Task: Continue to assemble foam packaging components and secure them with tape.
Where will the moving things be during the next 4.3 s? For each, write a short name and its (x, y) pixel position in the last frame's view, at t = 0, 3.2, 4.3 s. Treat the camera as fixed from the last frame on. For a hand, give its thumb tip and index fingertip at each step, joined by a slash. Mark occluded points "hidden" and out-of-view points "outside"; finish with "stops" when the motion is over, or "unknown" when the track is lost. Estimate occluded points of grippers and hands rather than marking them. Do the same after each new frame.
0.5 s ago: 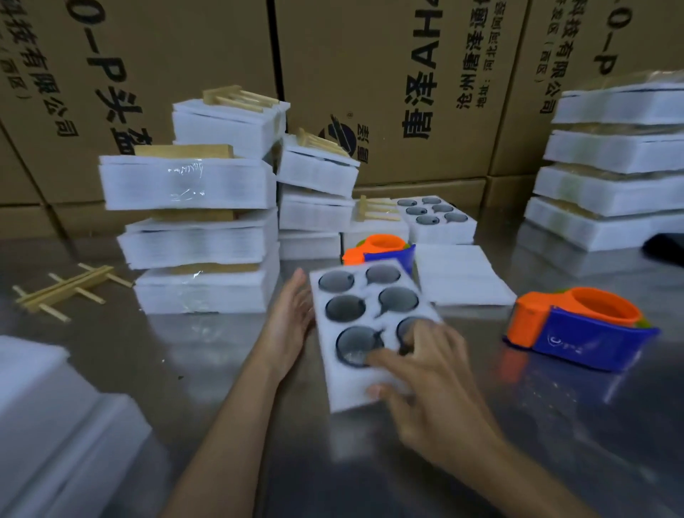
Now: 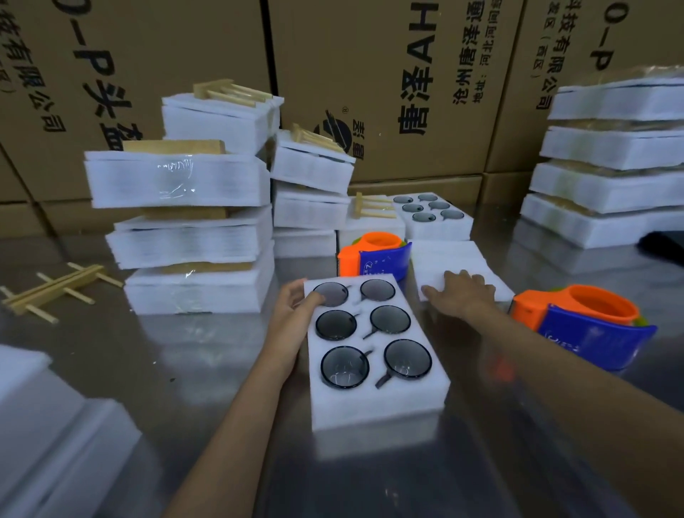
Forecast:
white foam tray with six glass cups: (374, 350) (365, 394) (384, 398)
thin white foam sheet: (457, 267) (360, 324) (383, 331)
wooden three-peg rack: hidden (219, 226) (360, 316)
left hand: (322, 297)/(314, 282) (289, 285)/(308, 281) (327, 280)/(316, 281)
right hand: (425, 284)/(449, 273) (279, 223)/(275, 233) (445, 283)/(428, 274)

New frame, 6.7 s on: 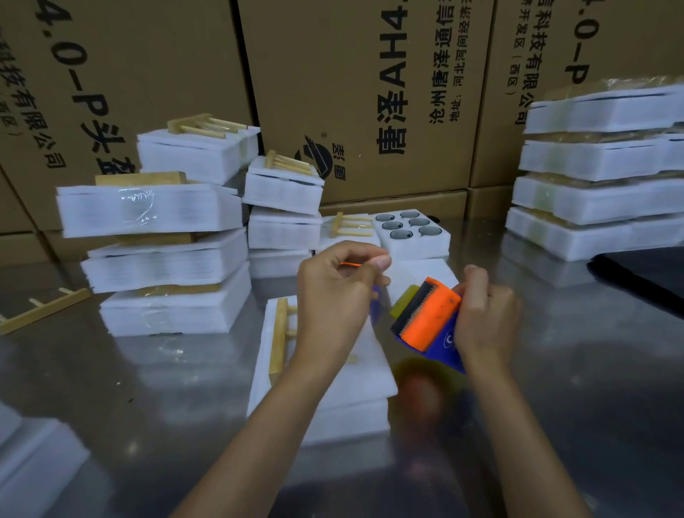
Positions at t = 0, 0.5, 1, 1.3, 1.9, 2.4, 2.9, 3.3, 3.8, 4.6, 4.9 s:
orange and blue tape dispenser: (438, 324) (440, 329) (439, 330) (437, 333) (416, 280) (452, 313) (445, 327) (450, 326) (456, 325) (472, 332) (537, 332)
left hand: (379, 258)/(387, 256) (359, 258)/(358, 255) (348, 257)/(347, 258) (340, 251)/(342, 253) (196, 252)/(198, 246) (214, 337)/(200, 332) (259, 364)/(252, 354) (267, 363)/(276, 337) (252, 338)/(208, 303) (363, 313)/(357, 289) (363, 314)/(358, 290)
right hand: (475, 270)/(460, 312) (445, 268)/(436, 296) (451, 268)/(440, 304) (431, 262)/(447, 307) (366, 213)/(396, 244) (393, 261)/(425, 275) (391, 280)/(422, 293) (399, 273)/(428, 285) (404, 270)/(439, 291) (417, 273)/(441, 283) (470, 275)/(500, 298)

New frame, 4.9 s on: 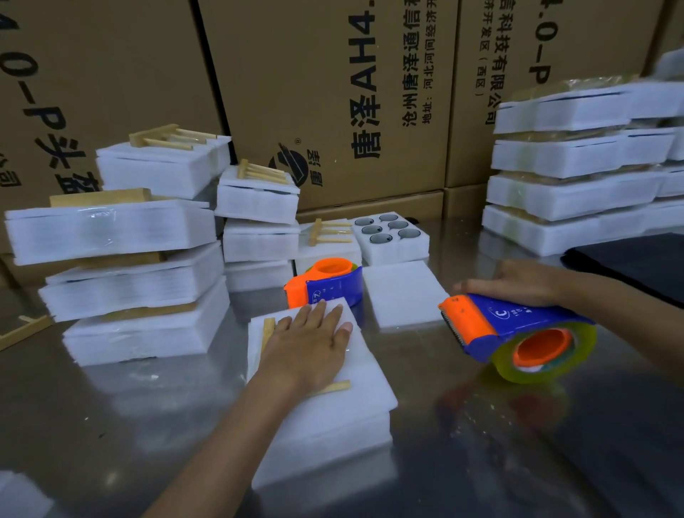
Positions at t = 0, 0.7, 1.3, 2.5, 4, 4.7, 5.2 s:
white foam tray with six glass cups: (326, 445) (326, 445) (326, 445) (326, 445) (326, 445) (321, 446) (311, 359)
thin white foam sheet: (323, 368) (323, 368) (323, 368) (323, 368) (323, 368) (321, 369) (310, 336)
wooden three-peg rack: (286, 352) (286, 352) (286, 352) (286, 352) (286, 352) (295, 357) (281, 325)
orange and blue tape dispenser: (517, 334) (503, 341) (486, 346) (510, 350) stops
left hand: (345, 326)/(340, 301) (410, 330)/(401, 355) (415, 334)/(408, 347) (404, 303)/(407, 317) (386, 299)/(400, 267) (260, 340)/(289, 350) (242, 329)/(246, 310)
right hand: (449, 280)/(481, 300) (438, 293)/(466, 297) (423, 305)/(460, 299) (439, 307)/(456, 282) (389, 384)/(396, 395) (369, 391)/(359, 388) (386, 329)/(344, 329)

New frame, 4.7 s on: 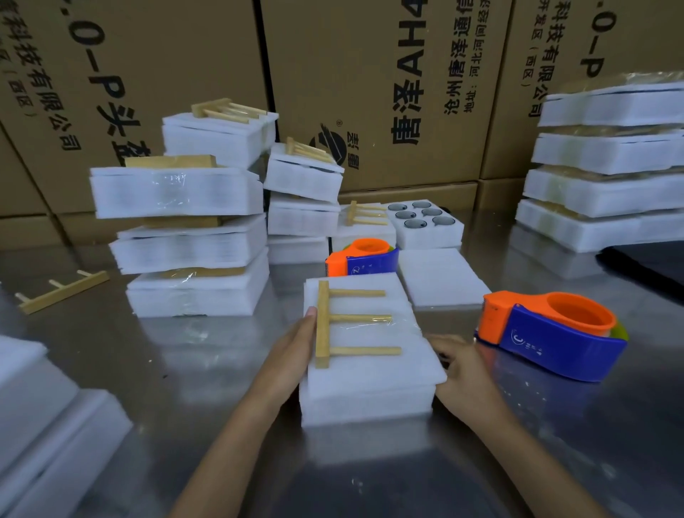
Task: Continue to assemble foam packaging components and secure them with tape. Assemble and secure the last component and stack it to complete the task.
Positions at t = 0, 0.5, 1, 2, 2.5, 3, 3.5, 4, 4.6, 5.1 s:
white foam tray with six glass cups: (367, 401) (364, 321) (404, 212) (373, 211) stops
thin white foam sheet: (367, 333) (362, 301) (404, 180) (375, 192) stops
wooden three-peg rack: (346, 319) (339, 288) (394, 172) (364, 185) stops
white foam tray with six glass cups: (423, 223) (423, 223) (423, 221) (422, 218) (429, 220) (471, 144) (339, 323) (356, 349) stops
left hand: (314, 301)/(336, 315) (305, 287)/(299, 275) (305, 299)/(307, 300) (314, 302)/(317, 299) (314, 306)/(319, 301) (313, 304)/(316, 300) (274, 278)/(306, 291) (310, 300)/(305, 291) stops
right hand: (410, 357)/(401, 354) (437, 298)/(391, 299) (430, 185)/(430, 188) (427, 227)/(427, 219) (429, 240)/(424, 224) (475, 175)/(473, 152) (347, 384)/(337, 349) (360, 306)/(353, 313) (412, 297)/(410, 285) (413, 295)/(421, 294)

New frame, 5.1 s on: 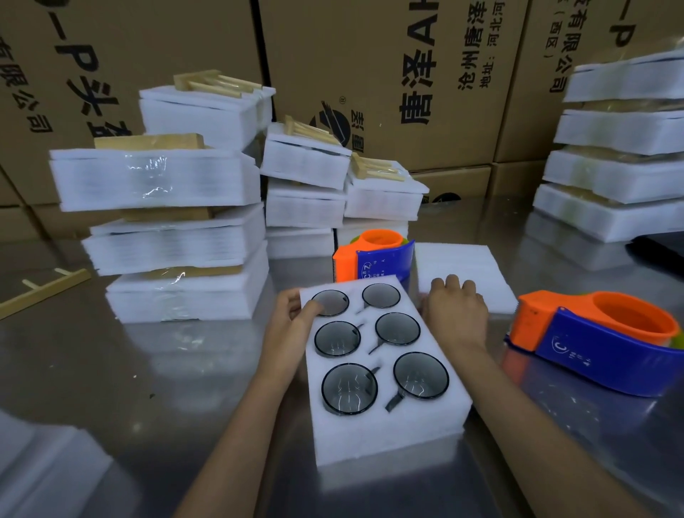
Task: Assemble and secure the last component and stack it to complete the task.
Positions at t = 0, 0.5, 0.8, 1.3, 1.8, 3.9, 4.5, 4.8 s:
orange and blue tape dispenser: (598, 340) (598, 340) (598, 340) (598, 340) (598, 340) (598, 340) (598, 340) (583, 332)
white foam tray with six glass cups: (382, 367) (382, 366) (373, 392) (375, 432) (380, 430) (387, 421) stops
thin white foam sheet: (465, 273) (413, 232) (376, 297) (365, 353) (372, 347) (379, 348) stops
wooden three-peg rack: hidden hidden hidden hidden hidden (175, 283) (362, 319) (365, 320)
left hand: (321, 301)/(314, 291) (314, 300)/(314, 292) (288, 276)/(313, 296) (323, 300)/(321, 290) (311, 289)/(309, 279) (222, 307)/(237, 308) (346, 322)/(333, 285) (342, 319)/(336, 286)
right hand: (432, 294)/(441, 292) (421, 234)/(419, 242) (304, 311)/(320, 318) (309, 304)/(315, 307) (326, 326)/(327, 289) (171, 285)/(202, 294) (423, 273)/(436, 291) (593, 304)/(615, 355)

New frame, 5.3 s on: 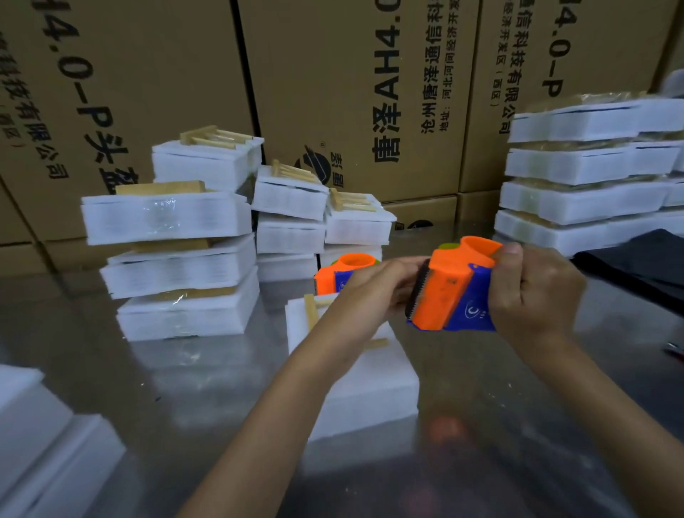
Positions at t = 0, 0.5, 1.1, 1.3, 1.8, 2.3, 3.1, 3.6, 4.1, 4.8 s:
orange and blue tape dispenser: (462, 286) (436, 296) (437, 304) (430, 287) (463, 294) (454, 310) (467, 307) (518, 315) (504, 319) (511, 298)
left hand: (412, 269)/(439, 262) (382, 280)/(399, 282) (372, 287)/(382, 285) (347, 260)/(347, 263) (220, 308)/(209, 309) (289, 359)/(283, 357) (393, 303)/(388, 291) (394, 308)/(400, 310) (435, 314)/(432, 322) (438, 290)/(440, 292)
right hand: (516, 241)/(503, 281) (481, 240)/(475, 279) (443, 255)/(457, 298) (430, 238)/(461, 274) (423, 247)/(458, 274) (413, 270)/(443, 285) (425, 263)/(448, 278) (470, 270)/(498, 280) (453, 277)/(485, 282) (508, 256)/(531, 278)

